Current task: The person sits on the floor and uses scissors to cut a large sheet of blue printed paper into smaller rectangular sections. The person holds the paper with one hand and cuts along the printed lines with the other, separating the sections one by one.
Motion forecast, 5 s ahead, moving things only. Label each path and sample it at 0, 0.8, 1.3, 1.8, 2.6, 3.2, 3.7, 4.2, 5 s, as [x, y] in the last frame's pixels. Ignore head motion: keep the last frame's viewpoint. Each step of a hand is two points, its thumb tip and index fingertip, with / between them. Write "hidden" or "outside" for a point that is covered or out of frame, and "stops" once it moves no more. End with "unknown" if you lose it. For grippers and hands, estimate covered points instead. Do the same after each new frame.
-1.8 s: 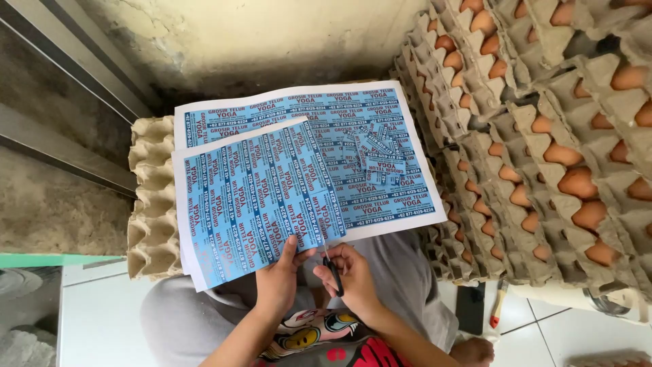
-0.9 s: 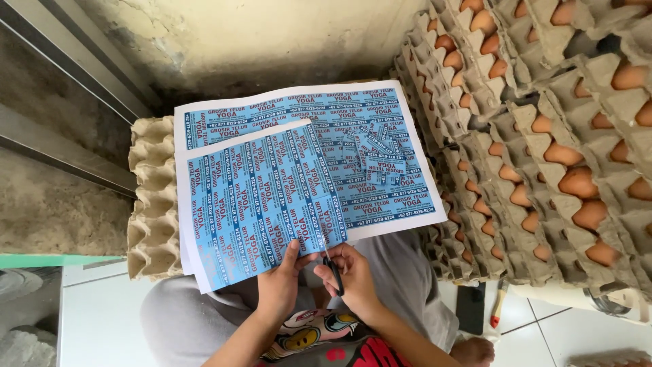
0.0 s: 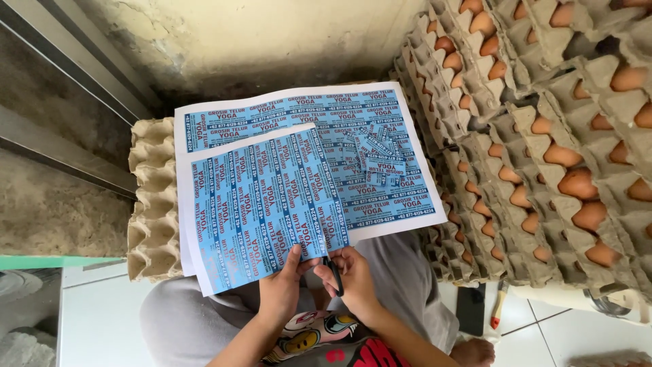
black-handled scissors: [331, 264] [333, 264] [335, 263] [335, 262] [335, 261] [363, 255] [389, 198] [347, 239] [338, 276]
partly cut blue label sheet: [265, 207] [268, 209] [269, 210] [269, 210] [264, 210] [244, 211] [234, 218] [259, 217] [245, 191]
small blue label: hidden hidden [340, 231] [341, 232] [338, 232] [343, 219] [388, 158] hidden hidden
left hand: [297, 248]/[294, 243] [298, 252]/[290, 236] [300, 254]/[290, 236] [301, 254]/[293, 239] [298, 253]/[291, 239] [285, 247]/[262, 229] [278, 253]/[247, 233] [299, 254]/[283, 232] [246, 255]/[225, 231]
right hand: [316, 267]/[328, 263] [315, 265]/[321, 261] [318, 266]/[325, 252] [318, 265]/[325, 251] [318, 263]/[331, 261] [346, 254]/[347, 242] [383, 198]/[376, 184] [327, 247]/[336, 226] [326, 298]/[335, 272]

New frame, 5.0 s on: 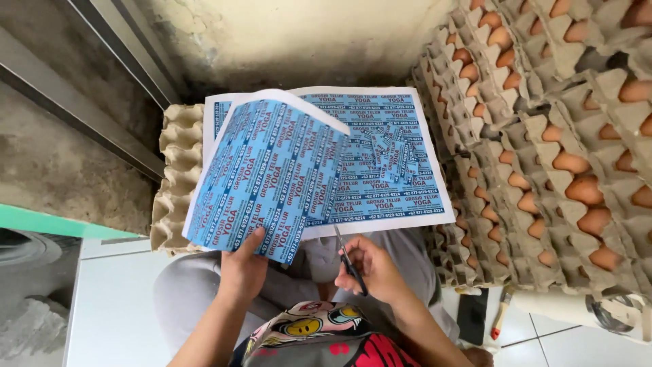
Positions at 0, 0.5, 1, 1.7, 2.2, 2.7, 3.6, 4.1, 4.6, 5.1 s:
black-handled scissors: [347, 263] [337, 283] [332, 272] [329, 267] [329, 267] [328, 265] stops
partly cut blue label sheet: [267, 175] [312, 174] [315, 179] [312, 185] [309, 183] [307, 180] [310, 185] stops
left hand: [262, 235]/[245, 212] [259, 224]/[260, 191] [270, 219]/[274, 190] [272, 215]/[274, 191] [271, 214]/[275, 190] [272, 214]/[276, 190] [275, 217]/[278, 192] [274, 217]/[279, 194] [277, 220]/[282, 198] [278, 221]/[282, 198]
right hand: [335, 283]/[345, 259] [324, 307]/[330, 275] [318, 282]/[324, 264] [315, 275]/[322, 259] stops

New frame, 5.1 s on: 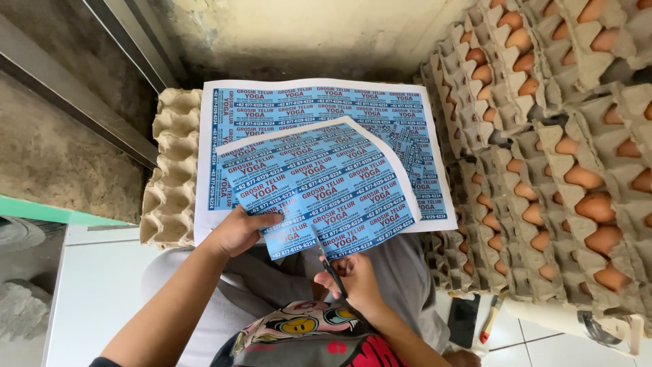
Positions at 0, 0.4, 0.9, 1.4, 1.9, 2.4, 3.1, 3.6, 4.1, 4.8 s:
black-handled scissors: [327, 265] [327, 263] [327, 262] [327, 261] [327, 259] [327, 260] [330, 267] [341, 238] [344, 228] [331, 264]
partly cut blue label sheet: [320, 185] [324, 188] [324, 187] [325, 190] [325, 190] [325, 190] [280, 167] [253, 181] [264, 185] [264, 182]
left hand: [280, 220]/[285, 195] [282, 220]/[289, 198] [284, 221]/[289, 198] [285, 223]/[288, 202] [284, 224]/[289, 204] [287, 226]/[291, 207] [264, 215]/[264, 213] [274, 218]/[265, 202] [288, 227]/[274, 215] [304, 219]/[290, 210]
right hand: [316, 274]/[319, 263] [315, 277]/[320, 264] [316, 271]/[319, 263] [315, 279]/[321, 262] [315, 273]/[320, 263] [322, 269]/[321, 261] [317, 284]/[322, 260] [322, 245]/[333, 228] [327, 230]/[340, 216] [317, 273]/[331, 260]

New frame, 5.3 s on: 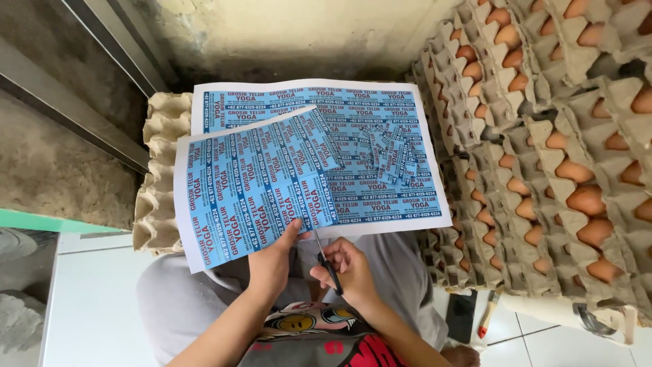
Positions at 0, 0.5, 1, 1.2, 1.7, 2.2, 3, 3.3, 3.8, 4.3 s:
partly cut blue label sheet: [256, 187] [256, 188] [255, 188] [255, 188] [254, 191] [257, 193] [262, 195] stops
left hand: [299, 222]/[284, 212] [300, 225]/[290, 218] [301, 226]/[295, 222] [300, 226]/[290, 218] [298, 239]/[297, 231] [304, 231]/[300, 230] [307, 236]/[299, 230] [307, 236]/[301, 234] [308, 237]/[301, 233] [308, 239]/[297, 228]

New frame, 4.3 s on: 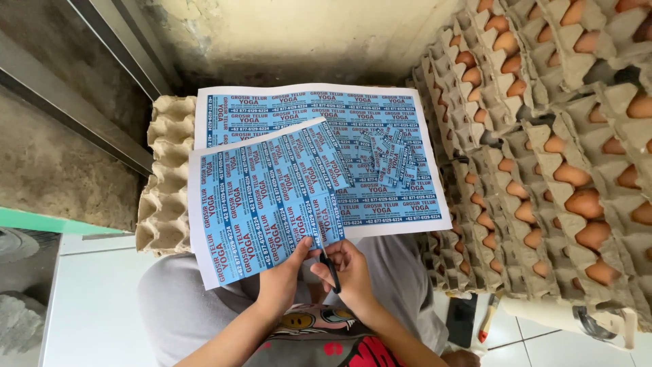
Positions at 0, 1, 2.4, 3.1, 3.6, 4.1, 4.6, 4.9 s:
black-handled scissors: [326, 260] [328, 260] [330, 259] [330, 258] [330, 258] [331, 258] [344, 254] [384, 223]
partly cut blue label sheet: [268, 200] [271, 203] [274, 208] [275, 209] [274, 209] [274, 209] [256, 202] [239, 203]
small blue label: hidden hidden [333, 228] [334, 230] [333, 230] [333, 231] [333, 230] [375, 197]
left hand: [308, 241]/[298, 230] [309, 245]/[306, 248] [311, 250]/[286, 228] [313, 254]/[290, 234] [311, 253]/[301, 251] [311, 252]/[294, 240] [303, 242]/[291, 232] [291, 237]/[277, 225]
right hand: [311, 266]/[322, 258] [311, 263]/[324, 257] [311, 264]/[321, 251] [313, 263]/[324, 247] [312, 262]/[325, 250] [313, 263]/[322, 249] [328, 257]/[339, 253] [376, 223]/[376, 220]

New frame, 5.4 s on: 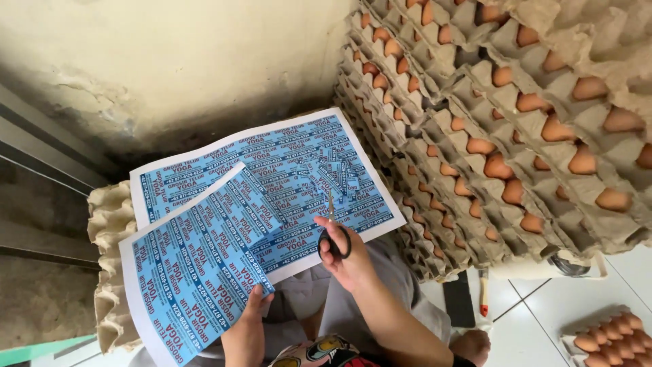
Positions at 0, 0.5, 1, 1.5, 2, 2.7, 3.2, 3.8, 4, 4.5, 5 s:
black-handled scissors: [332, 226] [333, 218] [325, 219] [341, 216] [329, 214] [347, 211] [427, 231] [469, 296] [462, 321] outside [355, 217]
partly cut blue label sheet: [198, 263] [223, 271] [238, 260] [253, 250] [229, 258] [242, 233] [208, 233] [221, 233] [216, 229] [235, 235] [241, 245]
left hand: [257, 284]/[211, 275] [272, 300]/[268, 302] [262, 315]/[233, 296] [127, 349]/[170, 299] [193, 300]/[133, 270] [192, 305]/[171, 264] [169, 270]/[153, 227] [181, 270]/[166, 223] [185, 270]/[162, 230] [215, 267]/[186, 236] [217, 287]/[181, 254]
right hand: [330, 224]/[316, 219] [327, 218]/[312, 205] [301, 231]/[313, 205] [318, 227]/[329, 198] [308, 229]/[313, 203] [324, 218]/[333, 195] [417, 249]/[407, 226] [472, 309]/[442, 288] [467, 346]/[432, 315] outside [337, 234]/[336, 208]

